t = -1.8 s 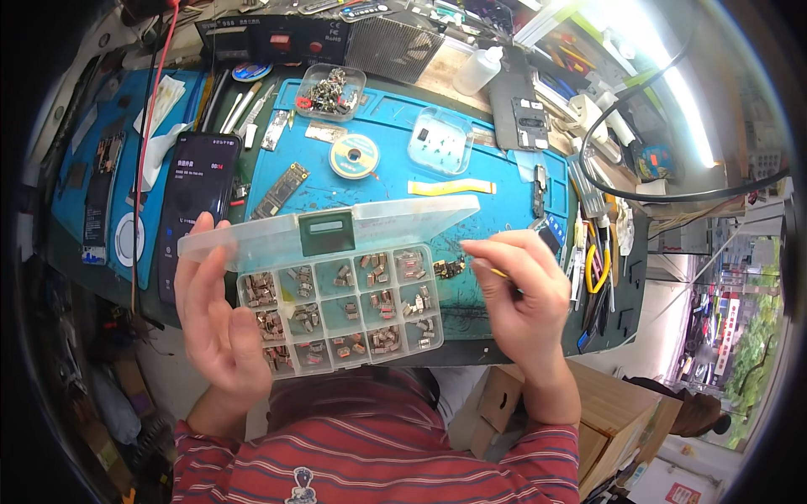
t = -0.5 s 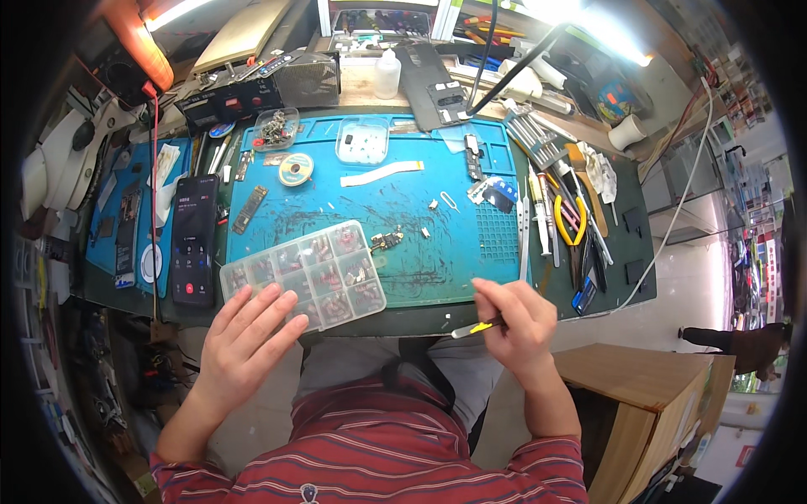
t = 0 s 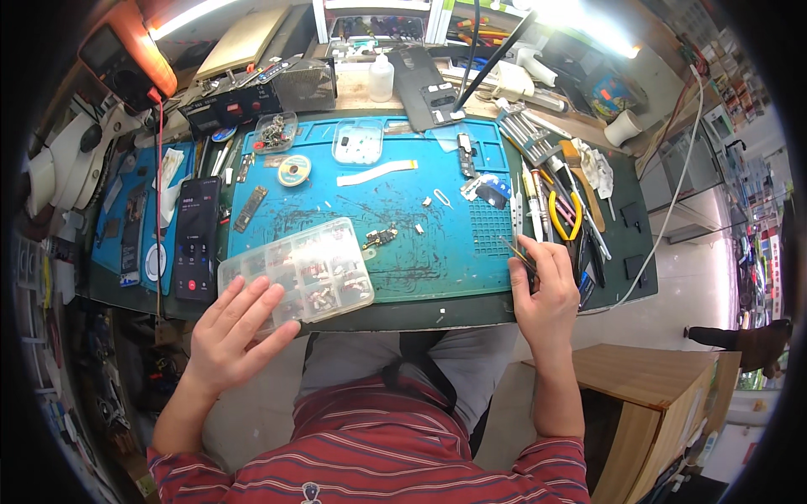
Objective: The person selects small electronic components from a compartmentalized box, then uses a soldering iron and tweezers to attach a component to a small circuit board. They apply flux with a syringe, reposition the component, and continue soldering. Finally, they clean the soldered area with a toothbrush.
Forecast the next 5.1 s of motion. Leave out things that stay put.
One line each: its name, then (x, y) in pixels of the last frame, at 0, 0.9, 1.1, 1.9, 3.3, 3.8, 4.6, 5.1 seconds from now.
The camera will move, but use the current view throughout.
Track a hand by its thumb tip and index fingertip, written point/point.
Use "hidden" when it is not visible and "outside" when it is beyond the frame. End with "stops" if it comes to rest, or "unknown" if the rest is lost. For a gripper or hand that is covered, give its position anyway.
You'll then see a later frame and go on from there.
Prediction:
clear plastic compartment box: (296, 275) (117, 320) (91, 257) (114, 224) stops
metal tweezers with yellow grip: (521, 257) (376, 394) (397, 358) (470, 220) (496, 264) stops
small silver charging port connector: (419, 228) (419, 228) (419, 228) (419, 228) (419, 228) (414, 215) (408, 193) (412, 198)
left hand: (276, 329)/(294, 319) (139, 362)/(127, 349) (106, 303)/(89, 281) (127, 320)/(111, 296) (378, 229)/(378, 211) (415, 244)/(410, 232) (399, 195)/(404, 187) (402, 200)/(408, 193)
right hand: (516, 263)/(524, 241) (387, 367)/(372, 333) (377, 358)/(366, 324) (482, 259)/(487, 235) (441, 219)/(441, 213) (438, 217)/(437, 211) (430, 204)/(422, 188) (424, 211)/(421, 193)

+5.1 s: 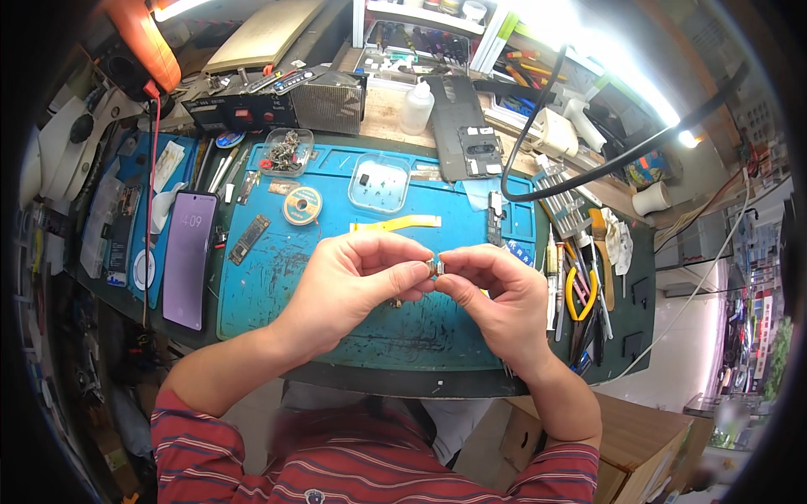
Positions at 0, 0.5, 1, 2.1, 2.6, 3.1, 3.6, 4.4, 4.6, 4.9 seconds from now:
small silver charging port connector: (431, 267) (431, 269) (430, 267) (430, 265) (431, 266) (431, 265) (429, 268) (410, 242) (391, 206) (406, 218)
left hand: (420, 269)/(427, 258) (418, 272)/(428, 261) (415, 270)/(427, 262) (415, 267)/(429, 258) (415, 267)/(430, 255) (416, 267)/(430, 255) (421, 278)/(424, 260) (404, 252)/(412, 234) (383, 214)/(390, 199) (392, 222)/(407, 203)

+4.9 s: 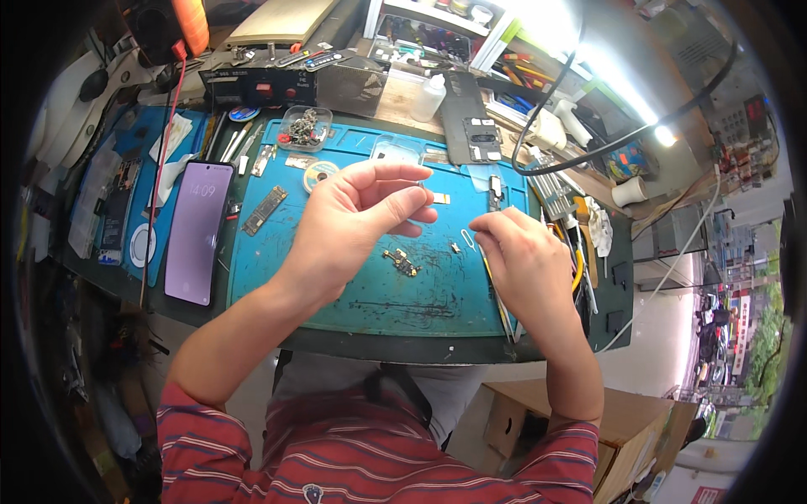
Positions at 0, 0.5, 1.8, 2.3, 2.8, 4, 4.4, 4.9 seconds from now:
small black circuit board: (401, 262) (401, 262) (401, 262) (401, 262) (441, 212) (446, 216) stops
small silver charging port connector: (427, 192) (442, 224) (444, 245) (417, 183) (420, 172) (423, 215) stops
left hand: (418, 194)/(428, 179) (432, 223)/(439, 216) (436, 252)/(445, 238) (409, 189)/(418, 180) (409, 180)/(415, 166) (415, 214)/(410, 194) (416, 216)/(412, 194) (418, 220)/(412, 193)
right hand: (480, 239)/(483, 231) (461, 258)/(458, 248) (481, 242)/(467, 227) (444, 259)/(448, 249) (435, 227)/(438, 206) (441, 232)/(433, 213) stops

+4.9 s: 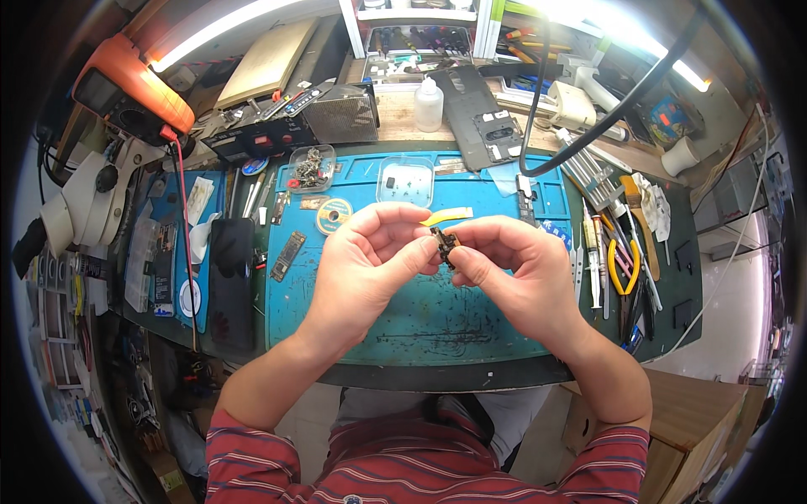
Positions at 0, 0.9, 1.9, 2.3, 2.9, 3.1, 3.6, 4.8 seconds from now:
small black circuit board: (446, 244) (447, 253) (449, 257) (450, 260) (452, 256) (451, 256) (454, 260) (476, 266)
left hand: (430, 244)/(424, 215) (439, 265)/(439, 250) (439, 271)/(440, 254) (441, 275)/(444, 258) (432, 259)/(432, 248) (433, 260)/(430, 248) (434, 264)/(431, 252) (436, 270)/(434, 254)
right hand: (456, 257)/(446, 238) (459, 269)/(460, 258) (461, 270)/(463, 260) (463, 273)/(464, 262) (455, 275)/(456, 257) (455, 274)/(454, 261) (464, 268)/(455, 263) (453, 279)/(458, 268)

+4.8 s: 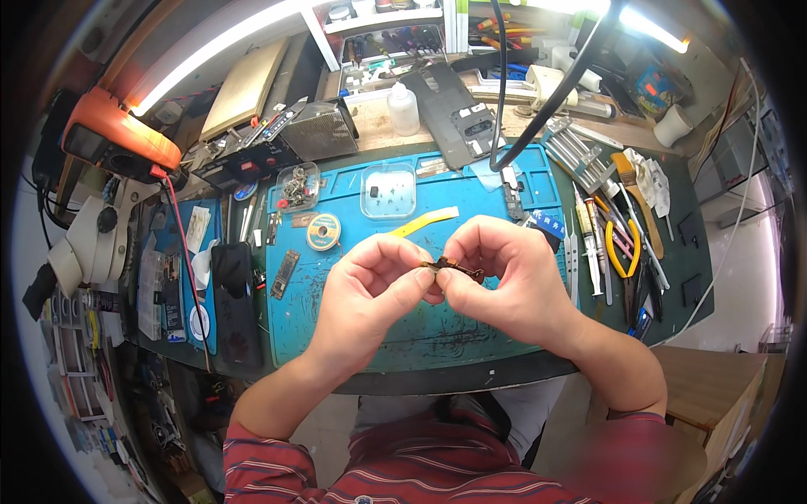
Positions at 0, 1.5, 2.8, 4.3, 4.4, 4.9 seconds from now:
small black circuit board: (454, 268) (452, 277) (448, 271) (451, 249) (452, 245) (456, 244)
left hand: (422, 274)/(419, 259) (425, 291)/(423, 271) (421, 286)/(418, 268) (427, 261)/(425, 250) (427, 257)/(425, 247) (431, 260)/(429, 232)
right hand: (440, 282)/(446, 270) (452, 283)/(459, 271) (450, 282)/(455, 262) (451, 262)/(452, 246) (447, 259)/(449, 246) (459, 249)/(468, 261)

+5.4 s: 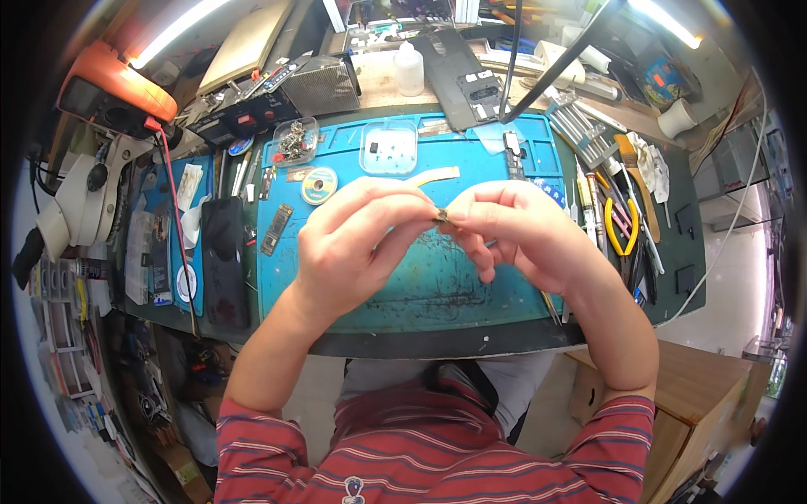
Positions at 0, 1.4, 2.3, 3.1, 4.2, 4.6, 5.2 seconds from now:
metal tweezers with yellow grip: (549, 305) (549, 305) (549, 305) (549, 305) (518, 246) (527, 263) (604, 237)
small black circuit board: (443, 217) (447, 214) (441, 194) (418, 252) stops
small silver charging port connector: hidden (439, 217) hidden hidden (342, 252) stops
left hand: (422, 219)/(428, 208) (420, 223)/(421, 209) (422, 205)/(411, 183) (381, 262)/(381, 230) (265, 80)/(270, 81) (303, 62)/(287, 63) (256, 66)/(248, 67)
right hand: (455, 215)/(458, 230) (452, 234)/(458, 211) (451, 211)/(454, 199) outside (540, 265)/(534, 235) (536, 267)/(536, 246) (596, 245)/(604, 222)

